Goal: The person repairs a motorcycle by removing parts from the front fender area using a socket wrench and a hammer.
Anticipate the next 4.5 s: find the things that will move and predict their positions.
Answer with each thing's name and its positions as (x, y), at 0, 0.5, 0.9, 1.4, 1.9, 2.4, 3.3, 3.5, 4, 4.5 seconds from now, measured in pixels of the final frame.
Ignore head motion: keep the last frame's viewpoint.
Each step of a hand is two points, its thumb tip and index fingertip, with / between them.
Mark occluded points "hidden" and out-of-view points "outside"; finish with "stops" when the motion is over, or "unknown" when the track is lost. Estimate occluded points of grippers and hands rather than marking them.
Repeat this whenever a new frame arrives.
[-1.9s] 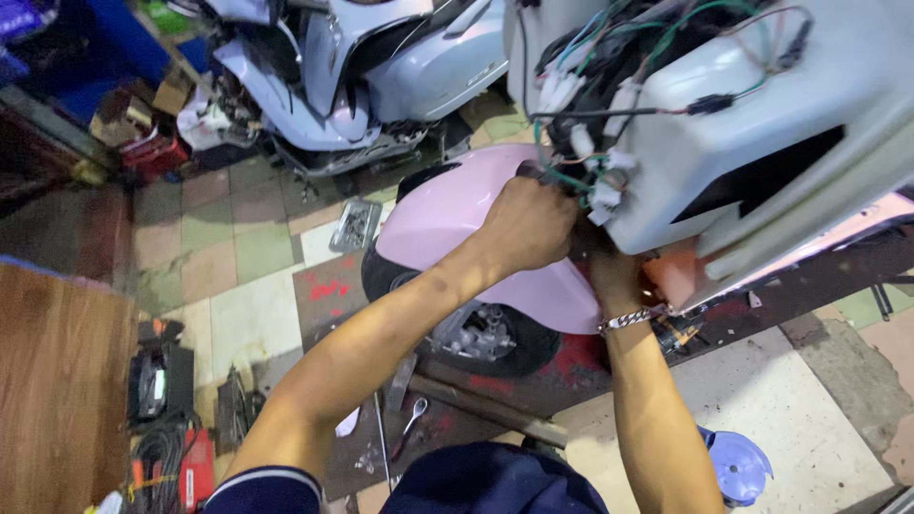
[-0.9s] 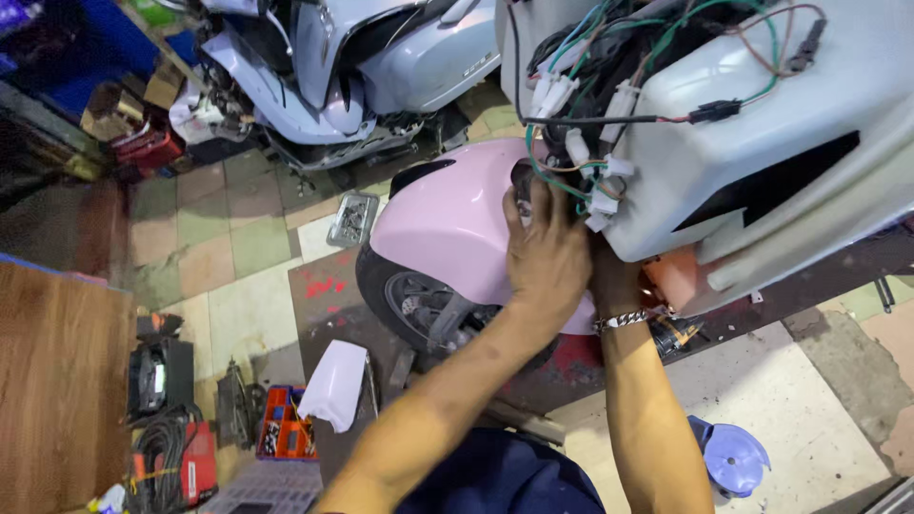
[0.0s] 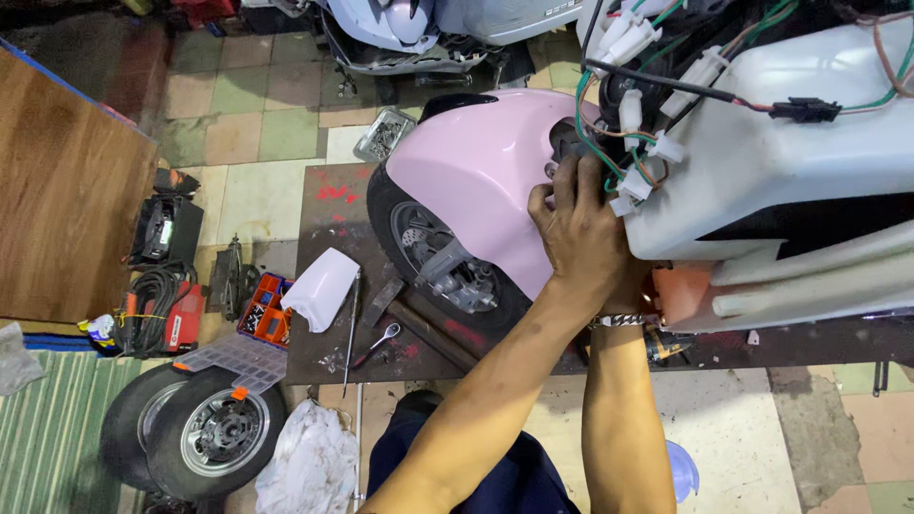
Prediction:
left hand: (628, 201)/(620, 172) (644, 217)/(630, 186) (634, 215)/(626, 185) (643, 216)/(630, 185) (635, 215)/(626, 185) (628, 212)/(619, 181) (630, 212)/(622, 176) (630, 211)/(624, 189) (634, 209)/(624, 181) (638, 209)/(621, 167)

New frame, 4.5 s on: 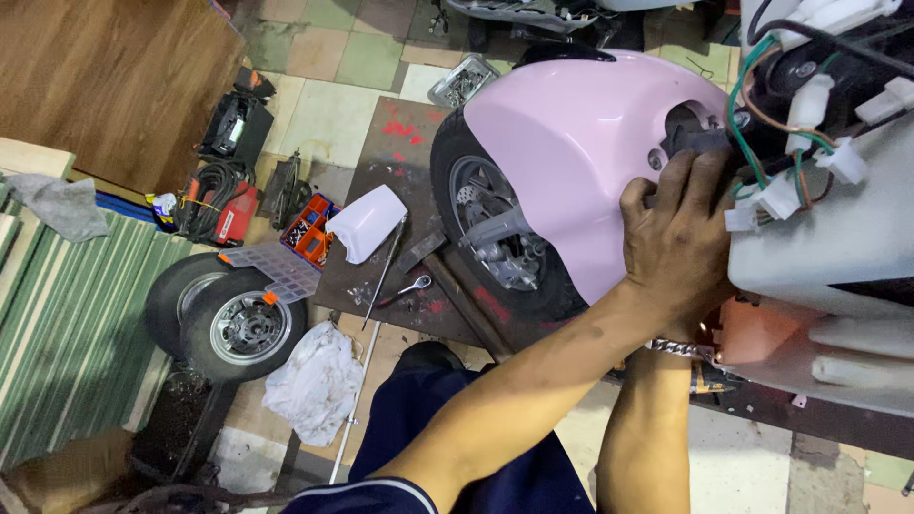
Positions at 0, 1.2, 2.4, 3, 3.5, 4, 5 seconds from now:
pink front fender: (568, 154) (584, 153) (594, 144) (595, 147) (589, 150) stops
left hand: (743, 229)/(741, 175) (610, 262)/(621, 241) (593, 268)/(603, 251) (605, 286)/(613, 271) (610, 301)/(622, 285) (611, 308)/(622, 294) (610, 317)/(624, 302)
right hand: (671, 223)/(705, 208) (718, 212)/(740, 205) (713, 219)/(760, 199) (710, 222)/(749, 202) (703, 221)/(727, 208) stops

